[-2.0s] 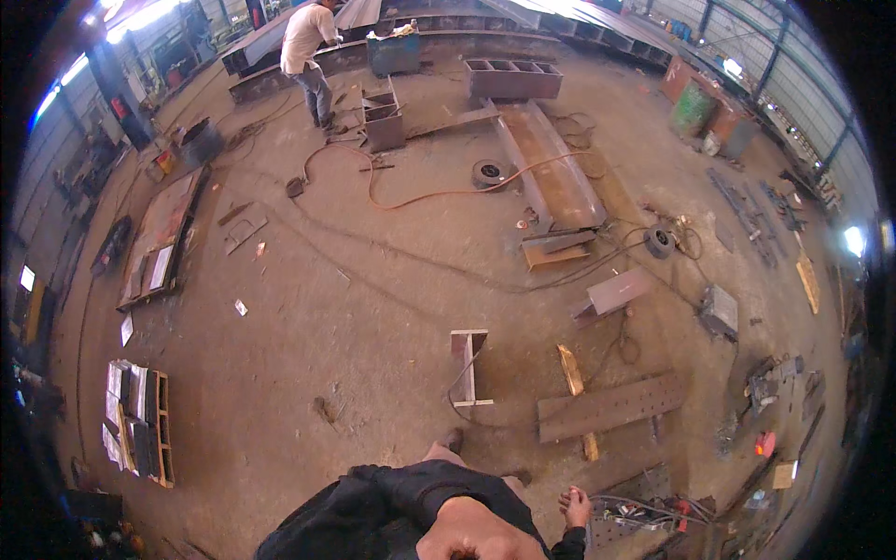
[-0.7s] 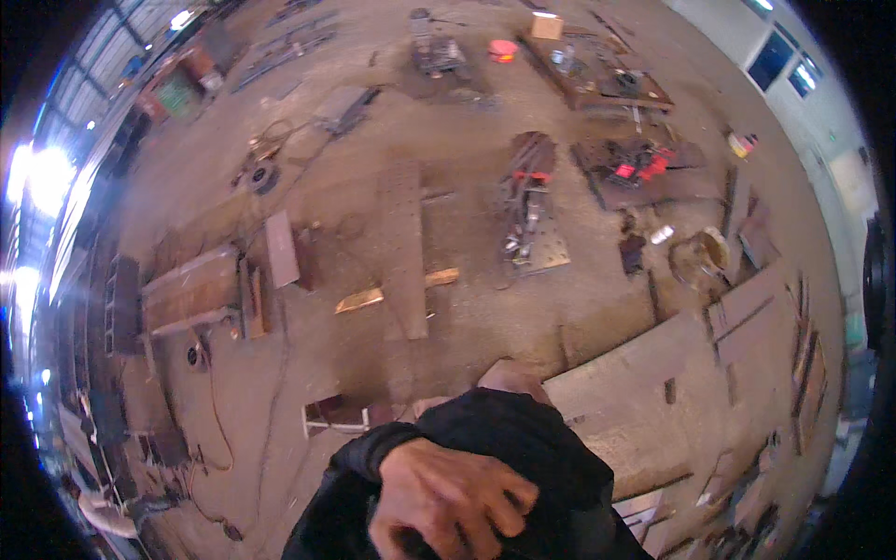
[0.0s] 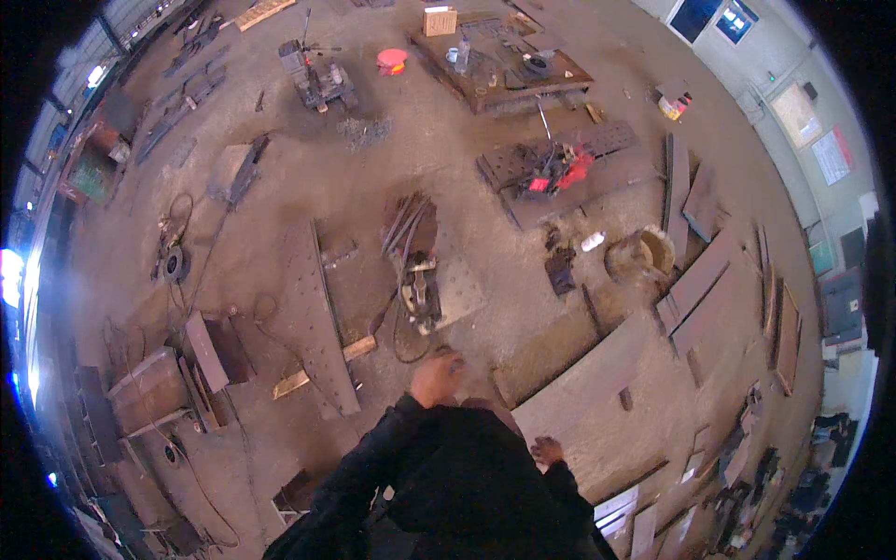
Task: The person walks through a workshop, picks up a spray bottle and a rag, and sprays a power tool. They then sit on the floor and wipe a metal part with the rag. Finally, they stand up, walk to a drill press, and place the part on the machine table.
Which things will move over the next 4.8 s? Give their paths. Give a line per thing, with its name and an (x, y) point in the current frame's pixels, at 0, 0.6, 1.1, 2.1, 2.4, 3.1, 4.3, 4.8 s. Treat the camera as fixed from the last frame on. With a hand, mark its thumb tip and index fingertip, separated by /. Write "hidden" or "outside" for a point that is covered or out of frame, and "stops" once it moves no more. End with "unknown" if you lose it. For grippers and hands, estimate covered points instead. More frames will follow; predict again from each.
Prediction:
black power cable with red plug: (406, 227) (406, 227) (406, 227) (406, 227) (406, 227) (388, 224) (350, 391) (394, 397)
dark brown rag: (419, 224) (419, 224) (419, 224) (419, 224) (419, 224) (419, 224) (389, 370) (503, 245)
left hand: (466, 371)/(464, 361) (446, 334)/(440, 334) (532, 326)/(527, 331) (553, 310)/(542, 319) (453, 287)/(435, 288) (388, 238)/(371, 237) (379, 383)/(365, 383) (395, 409)/(409, 410)
right hand: (538, 437)/(534, 437) (607, 336)/(593, 337) (656, 272)/(654, 276) (614, 262)/(615, 266) (590, 229)/(589, 236) (485, 112)/(483, 119) (396, 386)/(364, 364) (501, 230)/(497, 220)

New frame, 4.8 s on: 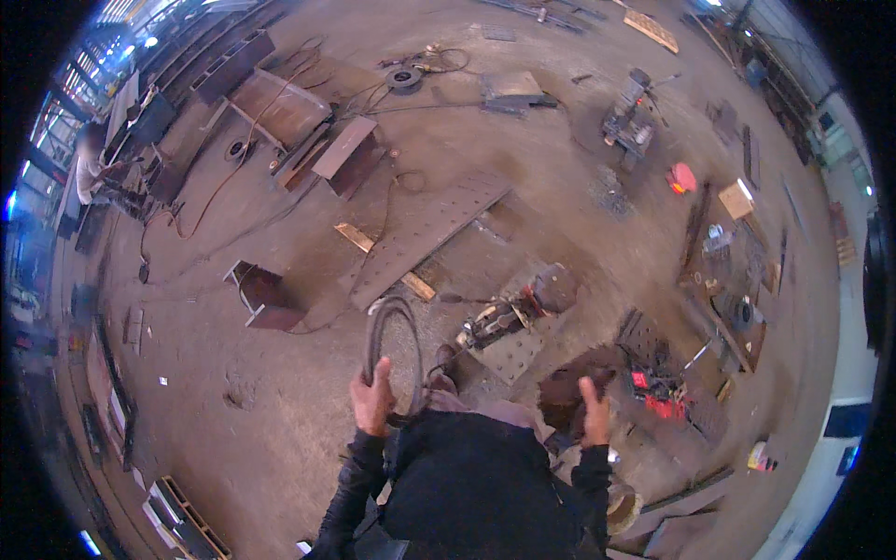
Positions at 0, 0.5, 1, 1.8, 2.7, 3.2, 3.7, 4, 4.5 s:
black power cable with red plug: (392, 350) (426, 439) (489, 447) (533, 479) (562, 464) (584, 474) (633, 476) (617, 513) (605, 521)
dark brown rag: (571, 388) (603, 463) (599, 467) (596, 491) (601, 468) (591, 494) (704, 543) (702, 559) (688, 552)
left hand: (382, 358)/(386, 370) (374, 429)/(392, 441) (473, 446)/(472, 450) (514, 494)/(514, 479) (559, 485)/(562, 468) (534, 472)/(545, 459) (430, 426)/(429, 422) (426, 421)/(420, 406) (247, 391)/(246, 397)
right hand: (584, 381)/(592, 371) (613, 468)/(623, 462) (609, 459)/(607, 461) (616, 479)/(617, 478) (621, 449)/(611, 455) (624, 474)/(617, 470) (742, 536)/(738, 528) (737, 550)/(734, 543) (722, 546)/(714, 540)

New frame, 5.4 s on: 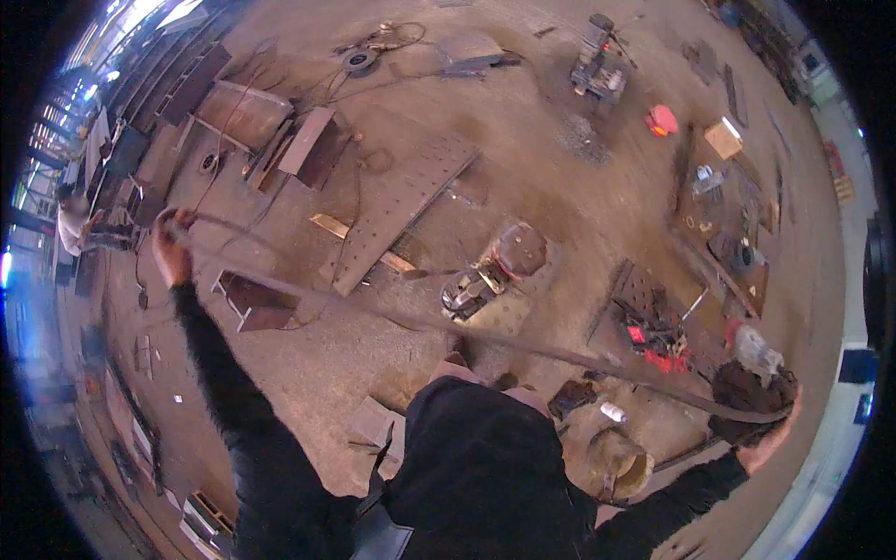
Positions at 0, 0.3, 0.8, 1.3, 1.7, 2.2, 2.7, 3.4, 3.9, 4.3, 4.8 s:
black power cable with red plug: (469, 332) (490, 223) (680, 188) (731, 104) (638, 99) (536, 3) (471, 9) (440, 7) (406, 3) stops
dark brown rag: (749, 399) (801, 353) (749, 194) (735, 170) (724, 170) (682, 156) (593, 51) outside outside outside outside
left hand: (178, 218)/(173, 208) (295, 101)/(287, 93) (542, 196)/(523, 180) (662, 177)/(652, 179) (652, 100)/(666, 120) (565, 21)/(554, 28) (478, 15)/(463, 9) (456, 3)/(443, 13) (418, 3)/(409, 11) stops
right hand: (799, 392)/(784, 375) (839, 322)/(813, 312) (776, 183)/(764, 174) (724, 144)/(724, 146) (689, 170)/(686, 157) (681, 133)/(686, 143) (635, 113)/(639, 125) outside outside outside outside

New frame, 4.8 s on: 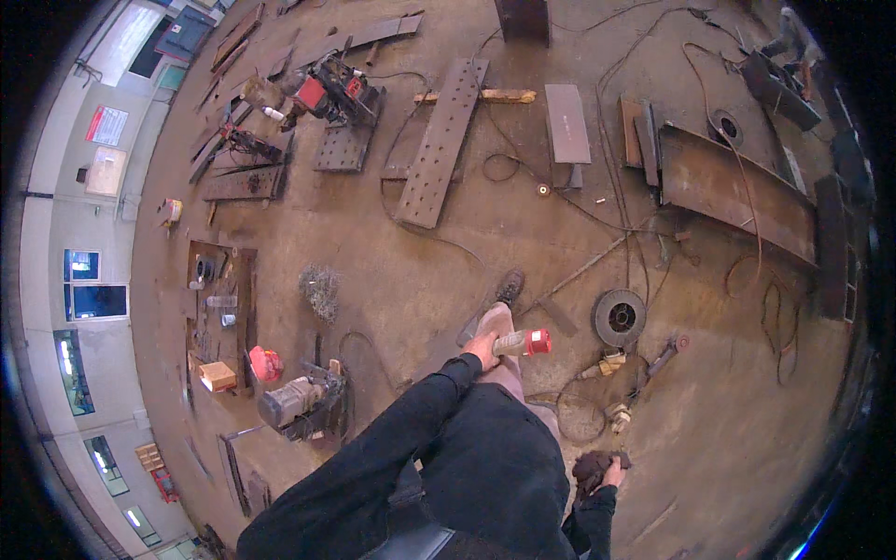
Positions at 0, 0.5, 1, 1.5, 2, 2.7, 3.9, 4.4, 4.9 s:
black power cable with red plug: (519, 343) (503, 328) (504, 295) (506, 327) (498, 335) (527, 322) (503, 300) (503, 312) (511, 331)
dark brown rag: (595, 469) (532, 412) (525, 400) (575, 431) (576, 424) (678, 364) (546, 390) (607, 401) (603, 408)
angle grinder: (664, 358) (664, 358) (664, 358) (664, 358) (664, 358) (676, 344) (673, 325) stops
left hand: (498, 358)/(498, 337) (479, 340)/(481, 318) (485, 314)/(488, 293) (495, 337)/(504, 320) (487, 342)/(494, 327) (509, 329)/(513, 311) (496, 312)/(493, 295) (501, 322)/(501, 306) (509, 340)/(507, 322)
right hand: (614, 455)/(616, 453) (550, 405)/(556, 404) (548, 392)/(542, 399) (590, 428)/(590, 434) (588, 407)/(586, 411) (702, 350)/(694, 358) (578, 382)/(569, 391) (624, 422)/(614, 411) (615, 433)/(606, 429)

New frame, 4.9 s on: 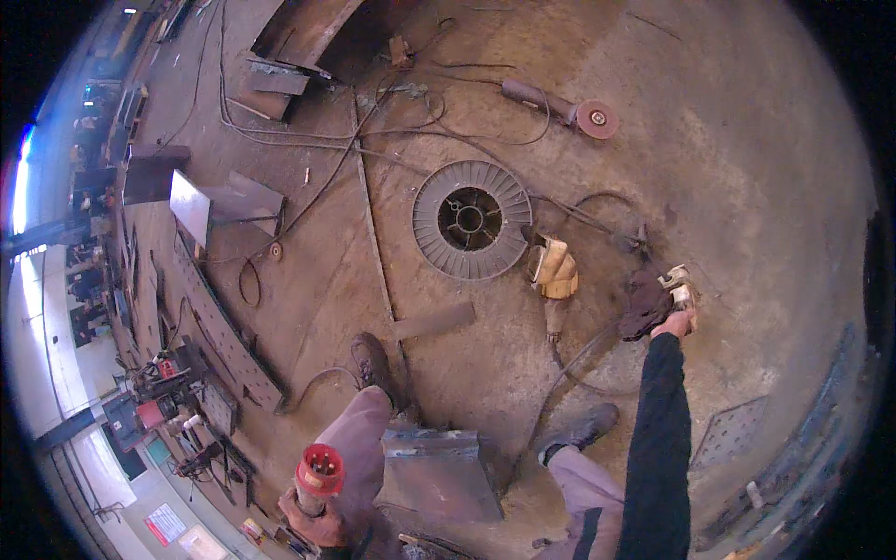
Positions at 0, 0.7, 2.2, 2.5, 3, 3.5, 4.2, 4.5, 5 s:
black power cable with red plug: (318, 479) (204, 540) (151, 552) outside (201, 410) (265, 342) (275, 350) (259, 356) (267, 375)
dark brown rag: (644, 302) (516, 135) (222, 414) (234, 413) (275, 382) (300, 351) (308, 361) (307, 389) (311, 398)
worn beige industrial socket: (679, 290) (452, 16) (204, 355) (217, 366) (264, 353) (282, 351) (291, 367) (290, 374) (296, 385)
yellow and white socket with plug inserted: (554, 270) (475, 342) hidden hidden (367, 351) (404, 341) stops
left hand: (326, 491)/(294, 481) (222, 548)/(213, 555) outside outside (206, 427)/(196, 419) (254, 347)/(253, 334) (265, 359)/(263, 343) (253, 364)/(247, 348) (258, 375)/(259, 372)
right hand: (696, 308)/(682, 313) outside (202, 378)/(198, 341) (215, 391)/(209, 358) (263, 357)/(259, 336) (286, 358)/(280, 336) (303, 379)/(289, 353) (296, 386)/(290, 356) (301, 393)/(293, 366)

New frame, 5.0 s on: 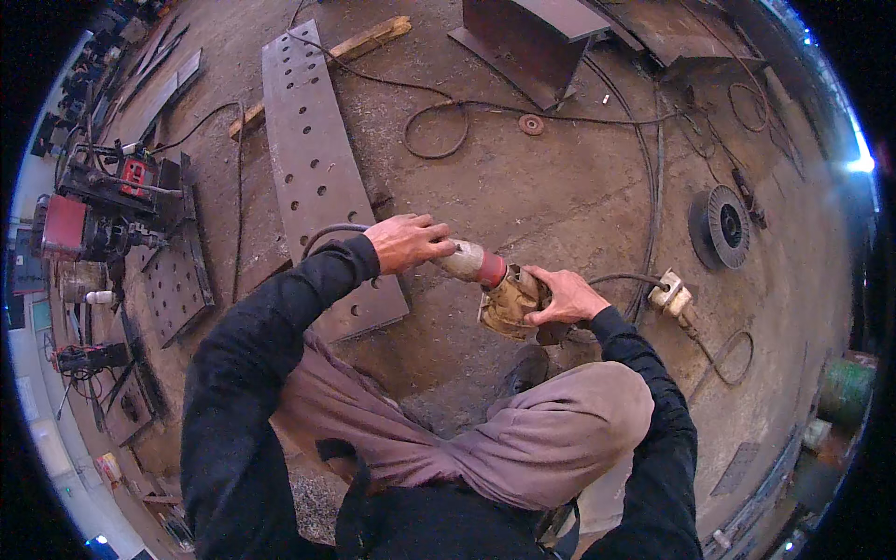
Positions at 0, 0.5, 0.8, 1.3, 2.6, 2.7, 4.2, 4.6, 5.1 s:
black power cable with red plug: (469, 262) (467, 268) (466, 262) (469, 277) (529, 251) (538, 244) (539, 236) (585, 233) (597, 236)
dark brown rag: (554, 330) (582, 299) (574, 283) (568, 285) hidden hidden hidden (577, 343) (609, 324)
worn beige industrial socket: (512, 302) (510, 299) (507, 277) (510, 280) (554, 298) (565, 293) (555, 292) (581, 292) (588, 285)
left hand: (425, 255)/(450, 247) (431, 256)/(447, 241) (437, 257)/(447, 236) (442, 267)/(452, 250) (318, 364)/(304, 350) (312, 364)/(302, 351) (298, 305)/(291, 279) (286, 278)/(282, 264) (403, 259)/(420, 230)
right hand: (532, 318)/(526, 269) (523, 321)/(522, 270) (517, 307)/(520, 256) (515, 307)/(515, 265) (553, 319)/(567, 271) (565, 313)/(584, 268) (547, 303)/(580, 280) (574, 295)/(612, 287) (615, 265)/(638, 272)

